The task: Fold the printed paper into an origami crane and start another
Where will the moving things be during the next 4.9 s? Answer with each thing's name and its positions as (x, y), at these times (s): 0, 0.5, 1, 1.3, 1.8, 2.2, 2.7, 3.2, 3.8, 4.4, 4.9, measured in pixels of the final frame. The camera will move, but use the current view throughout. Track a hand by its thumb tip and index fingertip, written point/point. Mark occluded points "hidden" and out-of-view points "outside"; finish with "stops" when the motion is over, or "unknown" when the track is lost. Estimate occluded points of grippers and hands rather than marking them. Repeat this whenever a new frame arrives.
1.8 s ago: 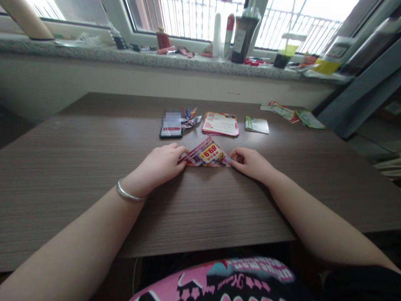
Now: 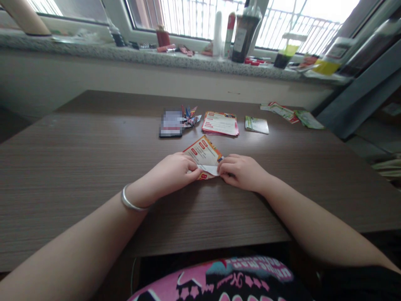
left hand: (204, 172)/(196, 181) (201, 167)/(195, 172) (198, 166)/(191, 171) (197, 166)/(190, 170) (196, 164)/(190, 167) (196, 160)/(191, 163) (195, 159)/(190, 162) (194, 159)/(190, 162) (198, 164)/(196, 166) (197, 167)/(199, 165) (197, 168)/(200, 164)
right hand: (223, 175)/(221, 177) (225, 172)/(225, 172) (220, 173)/(216, 172) (219, 172)/(215, 172) (219, 171)/(215, 170) (218, 169)/(214, 167) (218, 169)/(213, 167) (217, 169)/(207, 165) (217, 168)/(207, 164) (217, 166)/(215, 166) (218, 165)/(216, 165)

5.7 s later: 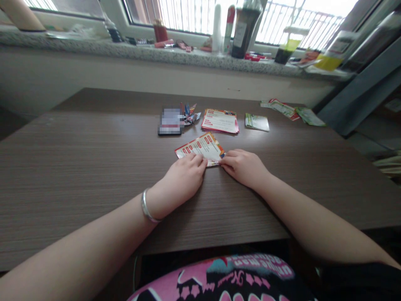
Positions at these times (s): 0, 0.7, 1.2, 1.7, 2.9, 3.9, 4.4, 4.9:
left hand: (202, 171)/(207, 163) (206, 174)/(214, 163) (207, 175)/(215, 164) (208, 176)/(215, 164) (207, 178)/(213, 168) (210, 175)/(220, 164) (207, 172)/(214, 163) (194, 173)/(195, 169)
right hand: (222, 164)/(221, 166) (226, 165)/(220, 165) (224, 167)/(219, 167) (224, 169)/(218, 169) (233, 166)/(232, 170) (226, 167)/(220, 167) (226, 167)/(222, 167) (227, 167)/(223, 168)

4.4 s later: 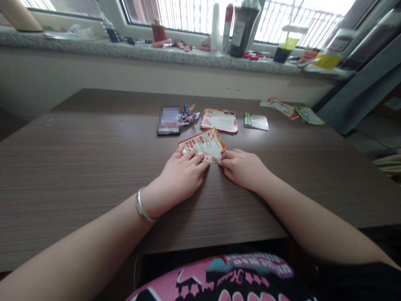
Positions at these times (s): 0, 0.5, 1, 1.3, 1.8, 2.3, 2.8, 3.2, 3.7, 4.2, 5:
colorful printed origami paper sheet: (206, 145) (204, 148) (203, 148) (207, 146) (211, 145) (211, 161) (212, 163) (219, 160) (222, 157) (223, 155) (228, 156)
left hand: (205, 172)/(211, 163) (191, 173)/(192, 168) (189, 173)/(187, 171) (188, 173)/(180, 174) (206, 175)/(211, 160) (205, 172)/(206, 163) (201, 170)/(207, 162) (208, 175)/(211, 170) (206, 180)/(213, 165) (207, 180)/(214, 162) (206, 181)/(217, 167)
right hand: (224, 167)/(220, 167) (224, 167)/(221, 168) (224, 166)/(221, 168) (225, 166)/(221, 168) (220, 169)/(216, 169) (224, 166)/(218, 161) (226, 175)/(220, 172) (221, 174)/(225, 174) (224, 162)/(225, 164) (227, 157)/(229, 158) (232, 155)/(234, 157)

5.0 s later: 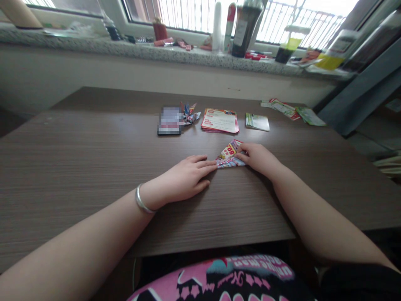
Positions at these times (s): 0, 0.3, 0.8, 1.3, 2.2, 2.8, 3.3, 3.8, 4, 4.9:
colorful printed origami paper sheet: (231, 156) (229, 155) (229, 153) (227, 153) (225, 154) (225, 155) (225, 151) stops
left hand: (209, 181)/(219, 167) (209, 181)/(220, 167) (209, 182)/(220, 167) (210, 181)/(220, 167) (208, 176)/(214, 170) (201, 174)/(205, 176) (209, 178)/(218, 167) (211, 179)/(216, 167) stops
right hand: (235, 155)/(237, 157) (231, 154)/(234, 155) (222, 159)/(228, 161) (221, 160)/(227, 161) (220, 160)/(227, 161) (221, 161)/(228, 161) (220, 159)/(224, 159) (222, 166)/(218, 166) (223, 169)/(216, 167) (229, 167)/(227, 169)

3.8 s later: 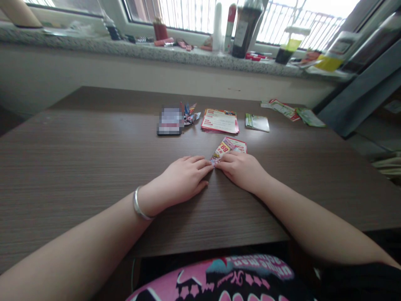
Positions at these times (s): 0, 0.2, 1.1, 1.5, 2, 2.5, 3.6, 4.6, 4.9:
colorful printed origami paper sheet: (227, 150) (228, 151) (227, 151) (226, 153) (229, 156) (230, 156) (216, 155) (217, 169) (218, 172)
left hand: (209, 181)/(215, 169) (209, 181)/(215, 169) (209, 178)/(215, 171) (210, 177)/(214, 172) (206, 176)/(207, 174) (203, 174)/(203, 175) (206, 171)/(214, 157) (207, 188)/(215, 170) (212, 188)/(213, 162)
right hand: (221, 168)/(217, 168) (222, 171)/(215, 168) (228, 170)/(226, 171) (229, 170)/(227, 171) (243, 166)/(243, 170) (249, 166)/(250, 170) (234, 158)/(229, 151) (237, 158)/(230, 168) (229, 181)/(222, 162)

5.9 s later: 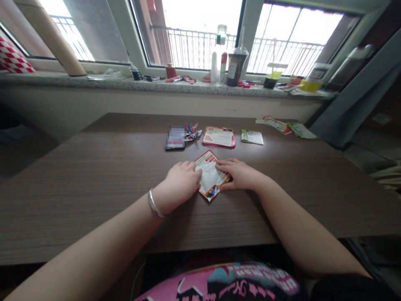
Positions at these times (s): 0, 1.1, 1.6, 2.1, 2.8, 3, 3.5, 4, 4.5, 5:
left hand: (201, 183)/(200, 177) (209, 188)/(211, 169) (210, 190)/(215, 181) (210, 191)/(213, 186) (209, 191)/(216, 185) (210, 192)/(219, 183) (210, 189)/(216, 174) (211, 186)/(215, 177) (210, 188)/(215, 170) (210, 188)/(214, 170)
right hand: (220, 190)/(213, 169) (218, 180)/(216, 179) (219, 179)/(218, 178) (218, 177)/(218, 177) (221, 168)/(222, 168) (222, 165)/(221, 166) (222, 165)/(220, 166) (224, 162)/(223, 164) (223, 167)/(221, 161) (224, 169)/(223, 166)

